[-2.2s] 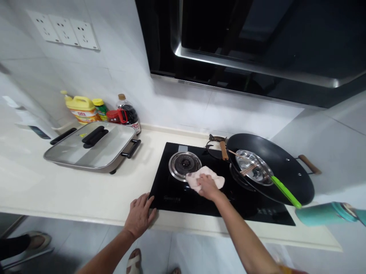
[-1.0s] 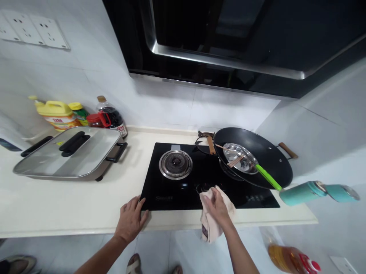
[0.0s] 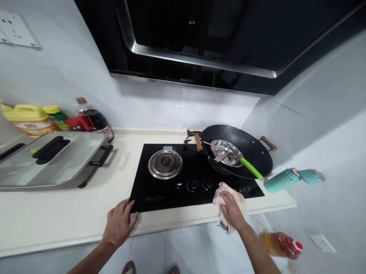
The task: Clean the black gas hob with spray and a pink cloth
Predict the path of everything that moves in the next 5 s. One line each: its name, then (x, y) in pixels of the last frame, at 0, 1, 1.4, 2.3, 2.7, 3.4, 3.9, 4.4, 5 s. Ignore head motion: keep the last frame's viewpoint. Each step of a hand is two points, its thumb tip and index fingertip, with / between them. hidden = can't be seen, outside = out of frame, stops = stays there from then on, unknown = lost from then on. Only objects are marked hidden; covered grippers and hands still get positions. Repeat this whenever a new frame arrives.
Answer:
pink cloth: (229, 205) (219, 186) (206, 174) (168, 199) (191, 212) (244, 196) (184, 213) (233, 207) (213, 212)
right hand: (222, 204)/(217, 194) (211, 172)/(211, 173) (194, 171)/(194, 174) (156, 201)/(169, 179) (188, 209)/(189, 195) (243, 189)/(249, 186) (174, 222)/(180, 205) (229, 208)/(232, 201) (200, 213)/(204, 205)

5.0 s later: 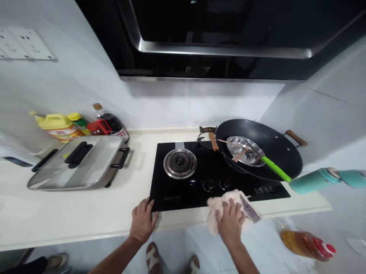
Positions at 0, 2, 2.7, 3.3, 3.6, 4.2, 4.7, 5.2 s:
pink cloth: (232, 211) (203, 169) (199, 157) (169, 152) (156, 174) (164, 193) (186, 194) (194, 186)
left hand: (154, 211)/(153, 201) (123, 203)/(126, 197) (123, 205)/(125, 199) (122, 204)/(124, 198) stops
right hand: (218, 211)/(221, 203) (197, 165)/(194, 162) (191, 151)/(194, 153) (164, 153)/(168, 156) (154, 169)/(158, 173) (158, 183)/(158, 176) (182, 179)/(183, 176) (185, 170)/(192, 166)

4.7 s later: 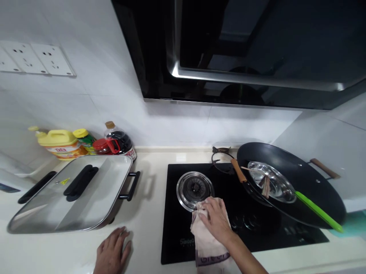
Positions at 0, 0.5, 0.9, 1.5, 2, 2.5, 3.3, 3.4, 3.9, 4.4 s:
pink cloth: (210, 236) (216, 222) (217, 185) (177, 190) (174, 192) (190, 165) (151, 210) (151, 202) (198, 163) (173, 164)
right hand: (203, 213)/(203, 209) (204, 200)/(210, 194) (198, 172)/(200, 171) (177, 200)/(173, 203) (167, 202)/(164, 191) (182, 164)/(185, 159) (133, 219)/(127, 212) (137, 207)/(134, 204) (192, 157)/(194, 154) (164, 165)/(169, 158)

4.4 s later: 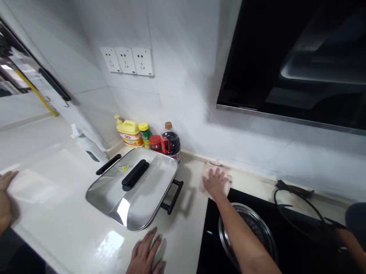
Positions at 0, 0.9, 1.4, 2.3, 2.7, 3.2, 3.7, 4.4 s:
pink cloth: (215, 179) (192, 202) (195, 205) (188, 264) (206, 217) (224, 270) outside (154, 268)
left hand: (160, 260)/(162, 239) (161, 266)/(160, 239) (161, 262)/(162, 238) outside/(194, 246) (218, 223)/(207, 200) outside/(242, 269) outside/(231, 272) outside/(158, 250)
right hand: (205, 177)/(212, 170) (182, 201)/(181, 191) (183, 212)/(190, 196) outside outside outside outside outside

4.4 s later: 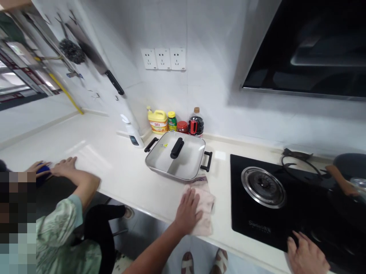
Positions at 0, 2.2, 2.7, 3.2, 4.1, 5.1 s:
pink cloth: (199, 205) (185, 218) (220, 231) (262, 247) outside outside
left hand: (200, 211)/(199, 196) (191, 212)/(183, 210) unknown
right hand: (290, 239)/(291, 232) (291, 236)/(289, 228) outside (251, 266)/(251, 240) outside outside

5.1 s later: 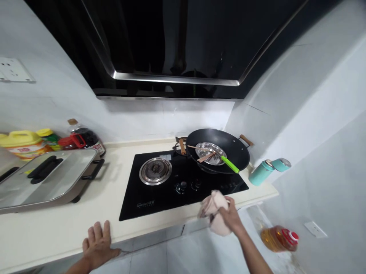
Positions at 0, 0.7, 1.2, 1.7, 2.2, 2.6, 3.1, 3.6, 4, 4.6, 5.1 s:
pink cloth: (216, 211) (236, 185) (193, 208) (180, 204) (171, 196) (176, 175) (180, 172) (174, 179) (189, 174) (186, 172) (186, 178)
left hand: (116, 250)/(104, 224) (116, 255)/(105, 227) (118, 257)/(106, 227) (117, 255)/(105, 226) (116, 258)/(104, 227) (114, 262)/(106, 230) (91, 228)/(94, 220) (93, 226)/(94, 219) (94, 224)/(93, 218) stops
right hand: (222, 208)/(222, 198) (225, 182)/(231, 178) (185, 214)/(186, 202) (173, 215)/(172, 203) (164, 197)/(164, 188) (171, 174)/(174, 168) (172, 170)/(178, 165) (169, 178)/(172, 171) (184, 173)/(187, 167) (186, 181)/(185, 171) (194, 190)/(187, 182)

